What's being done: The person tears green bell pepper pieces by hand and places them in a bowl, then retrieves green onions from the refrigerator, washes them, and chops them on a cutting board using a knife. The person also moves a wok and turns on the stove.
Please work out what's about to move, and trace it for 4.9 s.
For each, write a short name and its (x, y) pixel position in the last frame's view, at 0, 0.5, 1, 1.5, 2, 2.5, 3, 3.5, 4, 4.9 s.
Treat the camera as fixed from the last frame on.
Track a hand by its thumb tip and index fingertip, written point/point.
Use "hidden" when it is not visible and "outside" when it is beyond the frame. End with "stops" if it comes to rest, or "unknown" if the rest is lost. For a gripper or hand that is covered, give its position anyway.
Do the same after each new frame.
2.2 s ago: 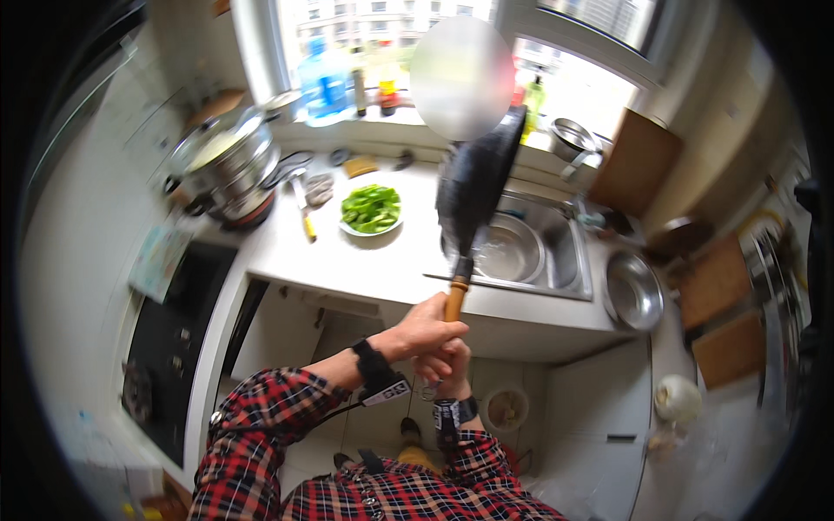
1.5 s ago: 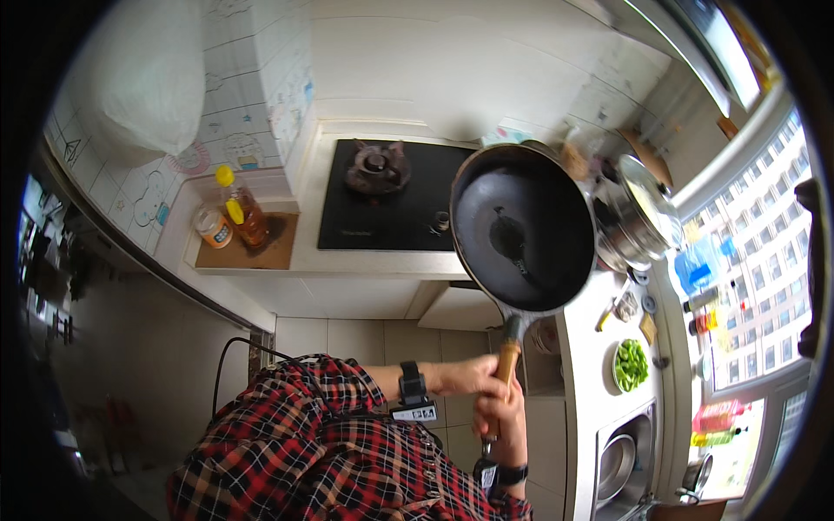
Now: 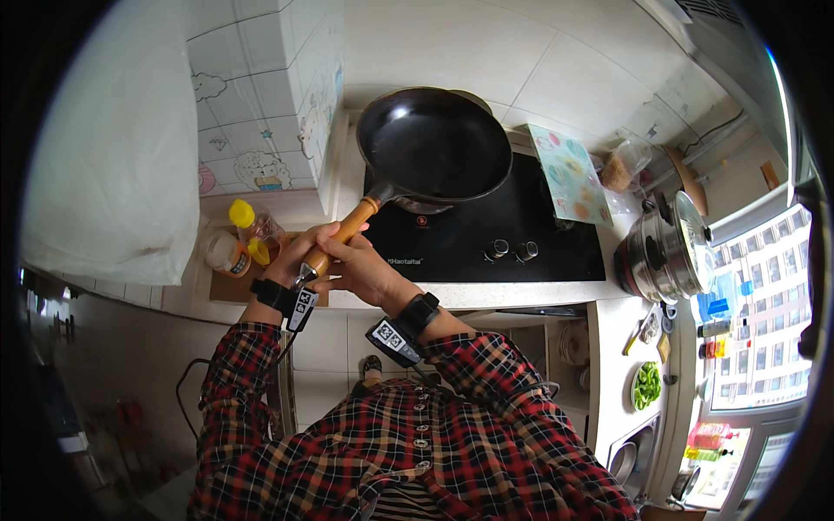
black wok with wooden handle: (433, 147) (452, 155) stops
left hand: (331, 220)/(362, 229) (367, 287)/(385, 297) (558, 274)/(560, 278) (638, 187)/(630, 187) (643, 171)/(639, 169) (662, 185)/(658, 180) (655, 181)/(656, 172) (648, 178)/(648, 173) (643, 174)/(637, 180) (595, 168)/(586, 187)
right hand: (324, 231)/(317, 244) (514, 307)/(500, 306) (608, 380)/(604, 376) (635, 420)/(631, 417) (642, 419)/(637, 419) (633, 426)/(629, 427) (606, 445)/(602, 446) (616, 435)/(611, 435) (614, 433)/(609, 434) (654, 402)/(654, 396)

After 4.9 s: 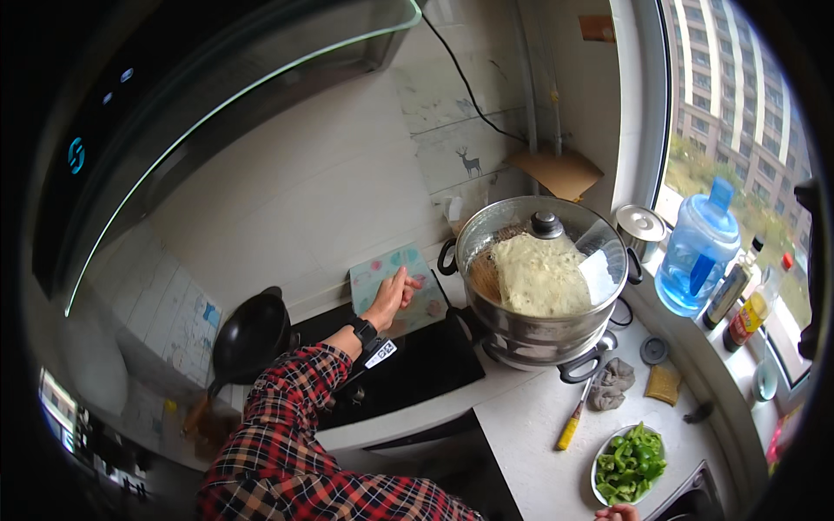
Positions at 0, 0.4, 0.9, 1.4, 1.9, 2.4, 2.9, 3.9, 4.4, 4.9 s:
round stove knob: (359, 389) (359, 389) (359, 389) (359, 389) (372, 381) stops
left hand: (403, 265)/(417, 288) (409, 325)/(421, 351) (335, 432)/(345, 450) (298, 454)/(306, 462) (307, 453)/(314, 459) (314, 446)/(321, 452) (319, 448)/(326, 454) (334, 459)/(338, 462) stops
right hand: (613, 514)/(615, 503) (570, 487)/(571, 479) (414, 487)/(418, 484) (388, 393)/(385, 382) (390, 381)/(387, 372) (383, 373)/(398, 374) (387, 376)/(399, 373) (388, 378)/(389, 366) stops

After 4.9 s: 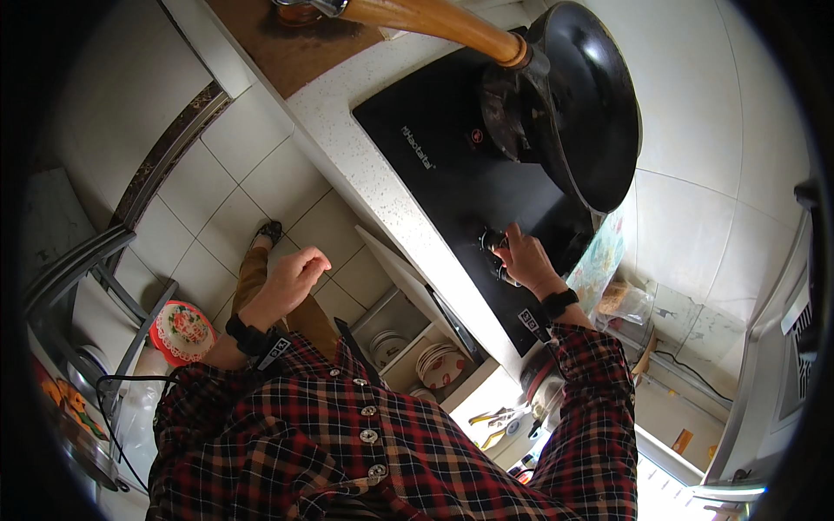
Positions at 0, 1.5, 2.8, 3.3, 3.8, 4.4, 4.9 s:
left hand: (323, 263)/(325, 269) (290, 260)/(292, 266) (318, 243)/(315, 252) (363, 287)/(356, 293) (341, 327)/(337, 324) (154, 268)/(149, 257) (66, 305)/(56, 305)
right hand: (497, 249)/(510, 235) (495, 240)/(507, 226) (382, 371)/(395, 368) (377, 399)/(386, 399) (390, 370)/(395, 364) (270, 316)/(267, 305) (179, 264)/(176, 252)

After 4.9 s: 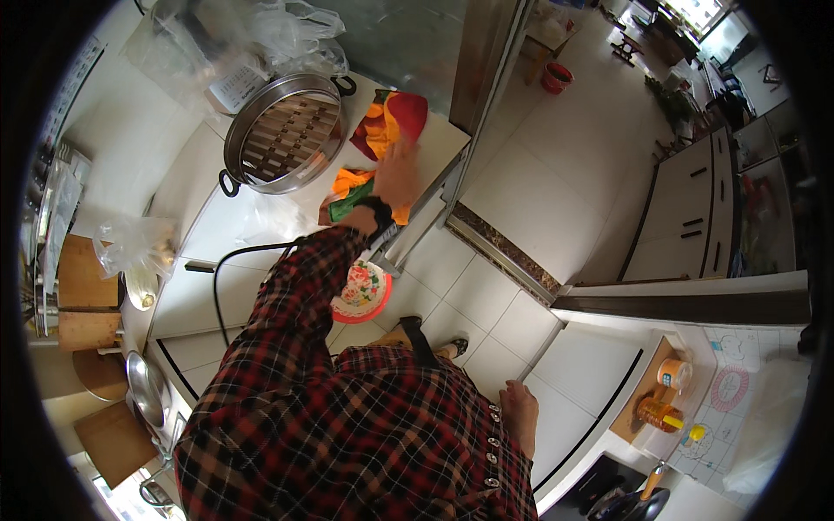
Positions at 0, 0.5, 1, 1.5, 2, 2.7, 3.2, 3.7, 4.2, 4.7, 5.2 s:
red and orange oven mitt: (391, 122) (513, 140) (599, 295) (566, 316) (592, 272) (442, 172) (378, 166) (398, 145) stops
left hand: (414, 172)/(415, 151) (483, 173)/(485, 158) (579, 330)/(593, 298) (539, 311)/(548, 298) (572, 294)/(579, 271) (435, 178)/(436, 167) (374, 195)/(368, 144) (531, 172)/(531, 163) (568, 166)/(566, 164) (555, 133)/(551, 126) (584, 143)/(576, 138)
right hand: (504, 393)/(509, 386) (548, 350)/(551, 337) (590, 304)/(580, 286) (553, 328)/(554, 316) (567, 286)/(571, 271) (485, 235)/(488, 194) (513, 226)/(515, 208) (595, 210)/(595, 198) (601, 45)/(598, 34) outside outside

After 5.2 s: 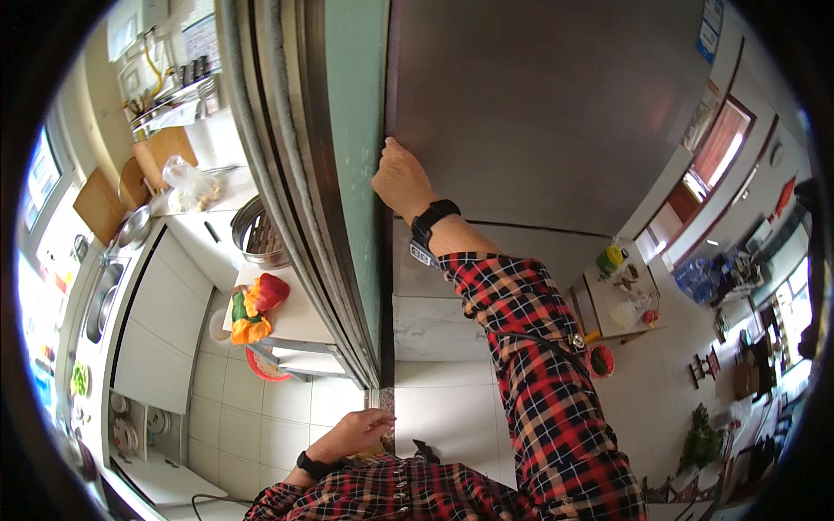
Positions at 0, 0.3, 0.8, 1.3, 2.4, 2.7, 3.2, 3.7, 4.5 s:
gray upper refrigerator door: (541, 117) (559, 127) (741, 222) (755, 224) (736, 221) stops
clear plastic bag of green onions: hidden hidden (521, 27) (521, 27) (516, 27) (535, 27) (506, 95) (495, 278) (465, 316)
left hand: (387, 428)/(391, 419) (382, 416)/(386, 408) (418, 388)/(424, 383) (400, 385)/(408, 378) (409, 357)/(412, 350) (422, 337)/(425, 329) (483, 215)/(457, 161) (429, 251)/(436, 240) (388, 285)/(403, 267)
right hand: (385, 172)/(385, 172) (412, 252)/(410, 248) (686, 439)/(689, 414) (711, 424)/(718, 420) (545, 59)/(547, 48) (575, 43)/(569, 35) (550, 146)/(554, 132) (453, 313)/(454, 282) (543, 438)/(541, 441)

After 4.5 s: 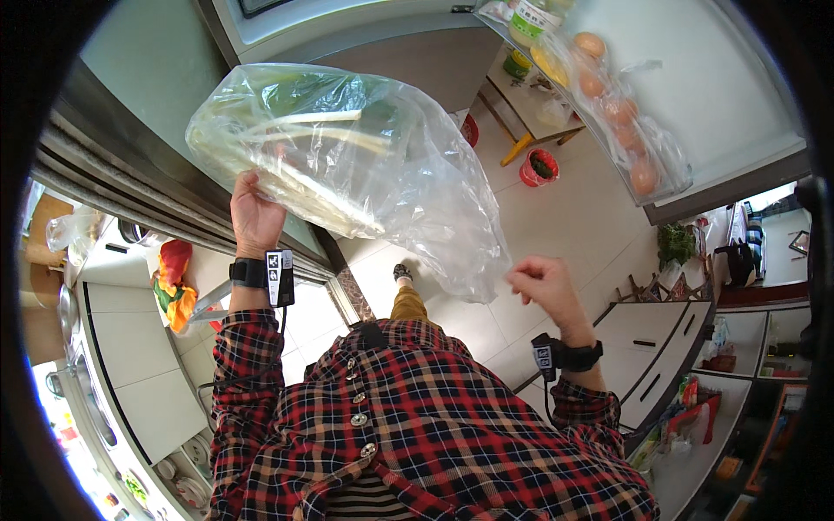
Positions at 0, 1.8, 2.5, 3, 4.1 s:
clear plastic bag of green onions: (345, 163) (346, 159) (321, 169) (333, 160) (345, 158)
single green onion stalk: hidden hidden (347, 150) (374, 144) (520, 270)
left hand: (255, 176)/(265, 146) (266, 183)/(281, 154) (289, 194)/(309, 165) (295, 192)/(318, 160) (286, 161)/(309, 135)
right hand: (512, 273)/(511, 276) (499, 232)/(476, 207) (406, 187)/(403, 129) (405, 167)/(403, 154) (543, 322)/(540, 318)

